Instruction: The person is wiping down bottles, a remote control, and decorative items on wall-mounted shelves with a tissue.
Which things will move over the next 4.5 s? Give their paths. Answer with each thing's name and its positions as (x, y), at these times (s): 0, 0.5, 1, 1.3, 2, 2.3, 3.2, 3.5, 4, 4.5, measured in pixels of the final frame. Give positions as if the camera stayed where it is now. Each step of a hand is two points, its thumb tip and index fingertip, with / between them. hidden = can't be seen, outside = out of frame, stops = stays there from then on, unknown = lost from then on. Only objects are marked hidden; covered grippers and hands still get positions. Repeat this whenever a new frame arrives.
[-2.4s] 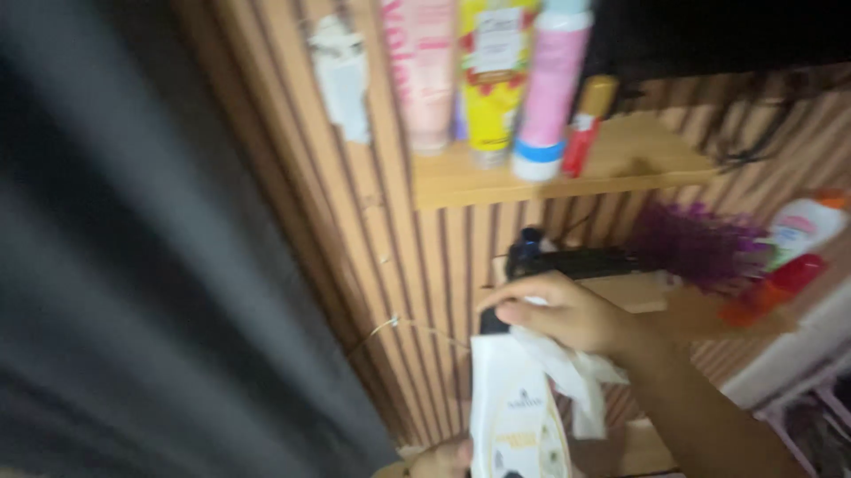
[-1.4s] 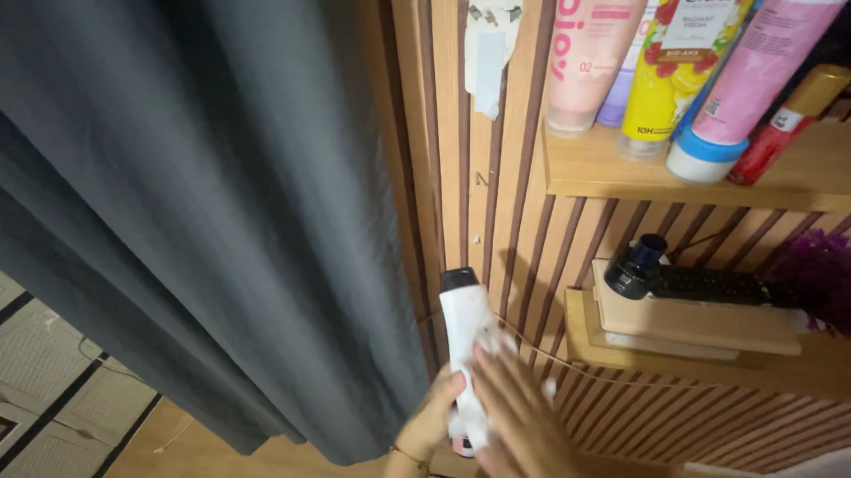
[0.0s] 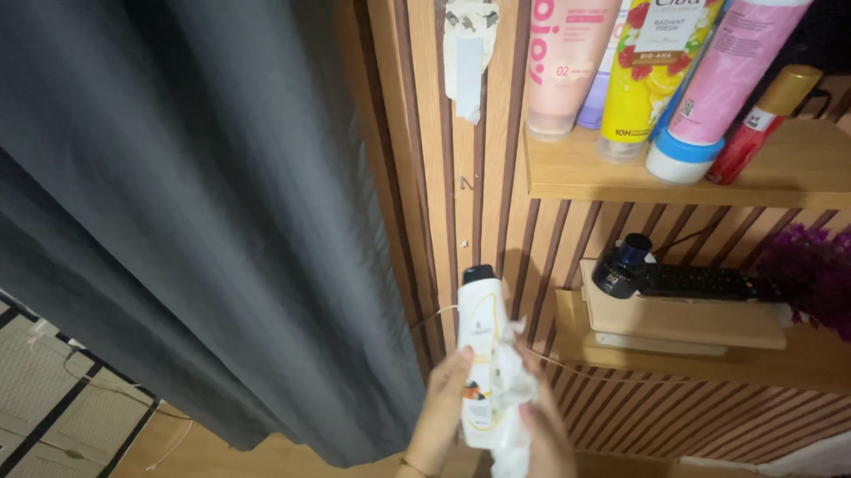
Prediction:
white lotion bottle with black cap: (484, 356) (452, 169) (549, 50) (559, 52) (560, 56) (560, 56) (567, 55) (562, 55) (567, 50) (565, 44)
crumpled white tissue: (513, 388) (542, 408) (576, 413) (579, 412) (577, 407) (573, 409) (572, 407) (575, 406) (587, 238) (587, 235)
dark red perfume bottle: hidden (403, 219) (489, 94) (497, 98) (446, 120) (456, 123) (486, 132) (496, 133) (485, 135) (476, 167)
left hand: (465, 353)/(489, 352) (443, 196)/(444, 186) (542, 62)/(528, 50) (558, 72)/(535, 63) (478, 78)/(462, 57) (465, 142)/(449, 81) (522, 105)/(521, 92) (542, 114)/(528, 87) (523, 107)/(510, 76) (492, 131)/(479, 71)
right hand: (521, 398)/(517, 353) (559, 395)/(545, 370) (591, 411)/(577, 386) (596, 415)/(584, 390) (591, 413)/(578, 381) (588, 408)/(578, 385) (587, 409)/(576, 385) (590, 402)/(587, 383) (589, 253)/(598, 188) (589, 248)/(595, 180)

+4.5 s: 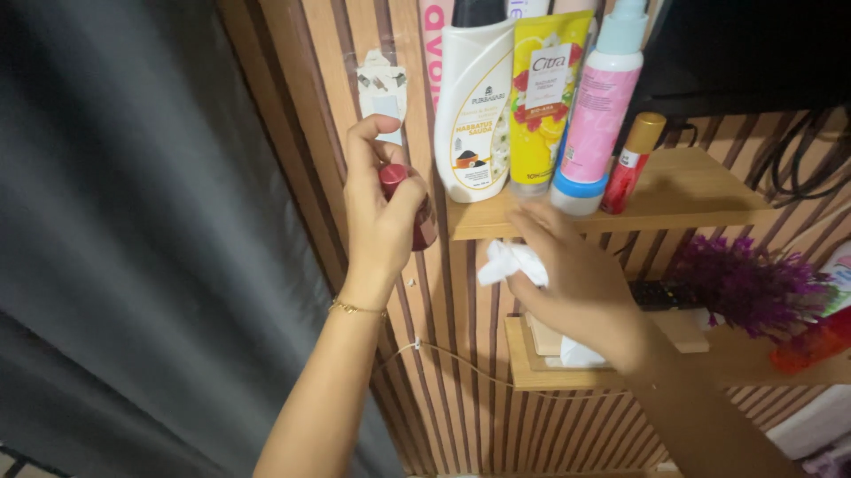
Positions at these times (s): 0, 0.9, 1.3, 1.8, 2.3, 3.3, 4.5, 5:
crumpled white tissue: (516, 266) (595, 350) (593, 371) (596, 354) (609, 391) (573, 346) (651, 232) (550, 133)
dark red perfume bottle: (410, 210) (485, 154) (486, 169) (482, 183) (482, 183) (482, 183) (475, 181) (473, 184)
dark blue cologne bottle: (559, 290) (559, 290) (559, 290) (558, 293) (535, 340) (527, 364) (584, 251) (529, 182)
left hand: (415, 180)/(395, 127) (508, 163)/(485, 107) (524, 170)/(495, 131) (447, 257)/(422, 230) (481, 331)/(504, 324) (486, 345)/(500, 335) (464, 193)/(455, 156) (478, 206)/(450, 160)
right hand: (519, 277)/(516, 214) (607, 366)/(589, 320) (585, 381)/(578, 358) (550, 304)/(567, 269) (543, 344)/(533, 316) (535, 354)/(536, 308) (590, 245)/(618, 192) (513, 171)/(543, 108)

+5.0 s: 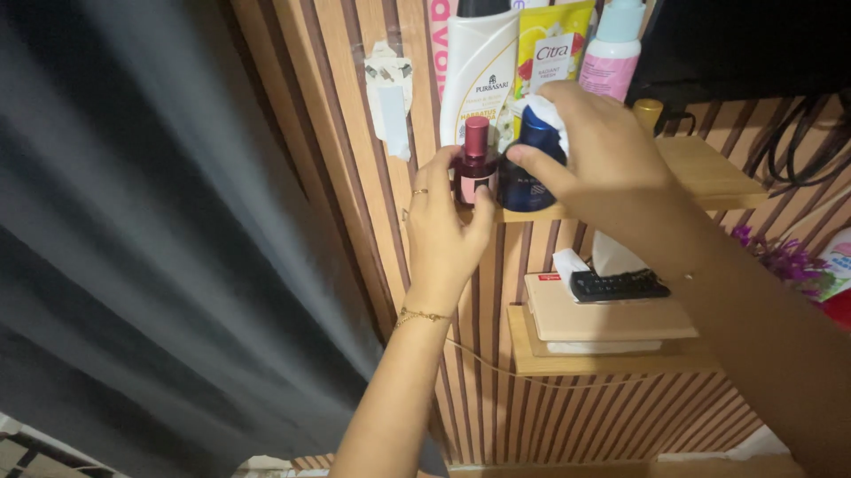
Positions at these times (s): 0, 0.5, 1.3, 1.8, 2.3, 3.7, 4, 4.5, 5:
crumpled white tissue: (551, 117) (543, 103) (545, 195) (549, 197) (715, 307) (608, 304) (606, 308) (603, 295) (595, 294)
black remote control: (625, 284) (625, 284) (625, 284) (625, 284) (625, 284) (622, 292) (622, 286) (578, 278) (532, 287)
left hand: (481, 190)/(454, 145) (529, 205)/(460, 144) (505, 197)/(446, 144) (491, 196)/(452, 143) (483, 265)/(438, 221) (540, 351)/(542, 326) (572, 326)/(565, 301) (526, 306)/(553, 309) (504, 316)/(526, 319)
right hand: (515, 155)/(543, 93) (515, 146)/(542, 87) (534, 219)/(528, 180) (544, 220)/(533, 184) (731, 261)/(733, 268) (622, 313)/(595, 274) (616, 311)/(594, 284) (585, 301)/(609, 261) (598, 293)/(603, 271)

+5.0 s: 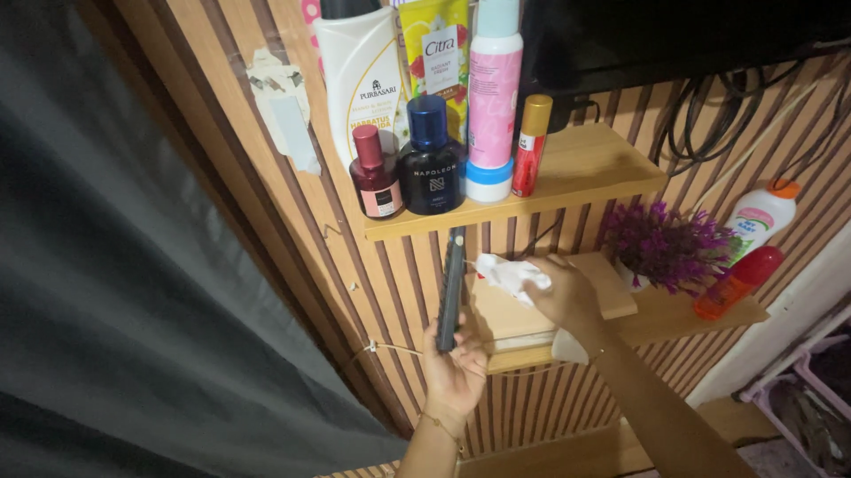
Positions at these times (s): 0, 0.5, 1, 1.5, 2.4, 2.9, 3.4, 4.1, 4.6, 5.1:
crumpled white tissue: (524, 283) (510, 322) (543, 297) (534, 303) (530, 325) (529, 329) (527, 329) (530, 324) stops
black remote control: (452, 288) (458, 291) (331, 311) (295, 169) (293, 154) (299, 146) (303, 139) (292, 141) (285, 144) (282, 134)
left hand: (438, 317)/(459, 317) (444, 328)/(460, 337) (346, 355)/(365, 340) (314, 224)/(301, 202) (313, 207)/(298, 188) (313, 205)/(269, 161) (343, 159)/(288, 130) (333, 157)/(280, 124) (330, 158)/(274, 128) (318, 141)/(260, 109)
right hand: (527, 281)/(529, 260) (485, 292)/(480, 276) (533, 289)/(536, 264) (532, 300)/(538, 270) (523, 316)/(525, 291) stops

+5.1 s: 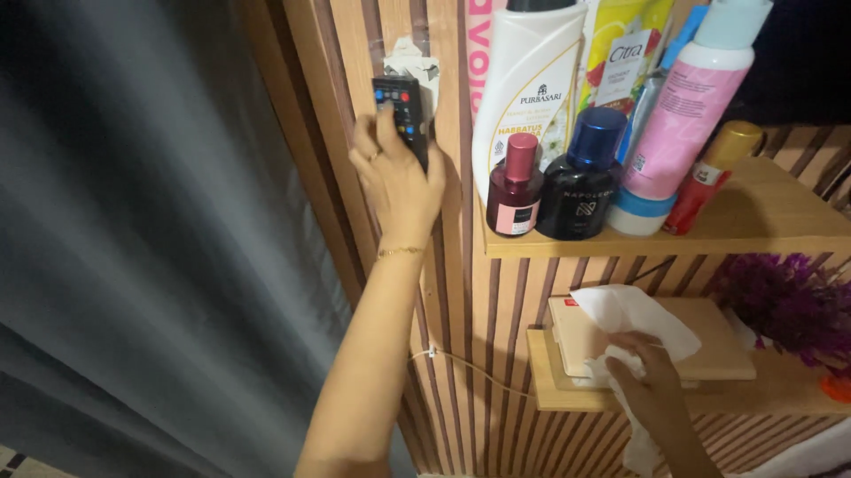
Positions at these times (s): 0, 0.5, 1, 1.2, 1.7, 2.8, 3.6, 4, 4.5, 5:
crumpled white tissue: (621, 372) (621, 375) (618, 372) (617, 375) (619, 374) outside outside outside outside outside
black remote control: (411, 135) (411, 123) (399, 101) (358, 96) (362, 89) (820, 343) (768, 175) (750, 180) (738, 174) (738, 174)
beige tissue box: (649, 340) (649, 340) (649, 340) (649, 340) (649, 340) (649, 340) (649, 340) (649, 340) (649, 340) (686, 348)
left hand: (431, 144)/(385, 106) (425, 135)/(394, 73) (411, 82)/(384, 65) (398, 95)/(390, 77) (405, 76)/(394, 68) (797, 317)/(742, 206) (815, 301)/outside (809, 276)/outside (661, 374)/(670, 348) (655, 384)/(629, 351)
right hand: (610, 361)/(612, 337) (610, 356)/(613, 336) (610, 357)/(613, 337) (609, 360)/(613, 339) (608, 360)/(610, 340) outside outside outside outside (829, 458)/(794, 432)

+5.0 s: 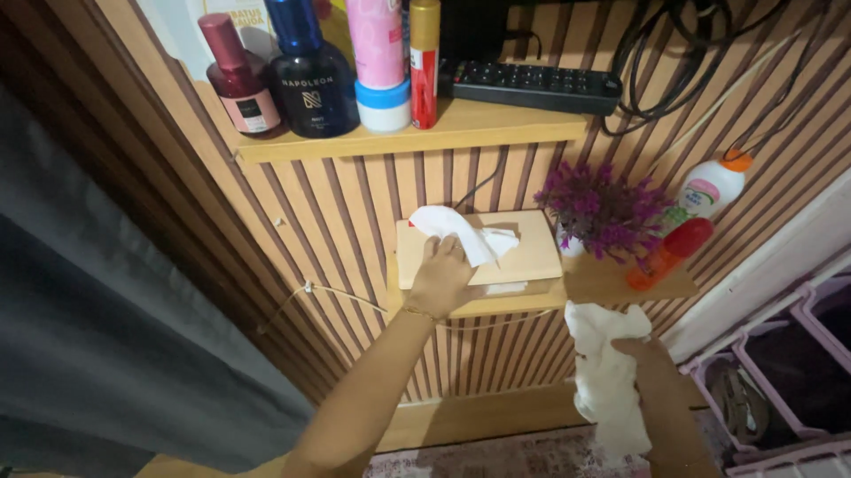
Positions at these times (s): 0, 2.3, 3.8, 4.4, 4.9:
crumpled white tissue: (606, 372) (528, 276) (573, 341) (640, 381) (702, 308)
beige tissue box: (479, 255) (310, 443) (457, 277) (475, 263) (478, 262)
left hand: (486, 296)/(470, 270) outside/(317, 467) (461, 320)/(446, 288) (473, 303)/(463, 266) (560, 304)/(561, 286)
right hand: (615, 341)/(599, 324) (479, 283)/(478, 264) (571, 358)/(561, 348) (651, 396)/(639, 378) (696, 285)/(727, 253)

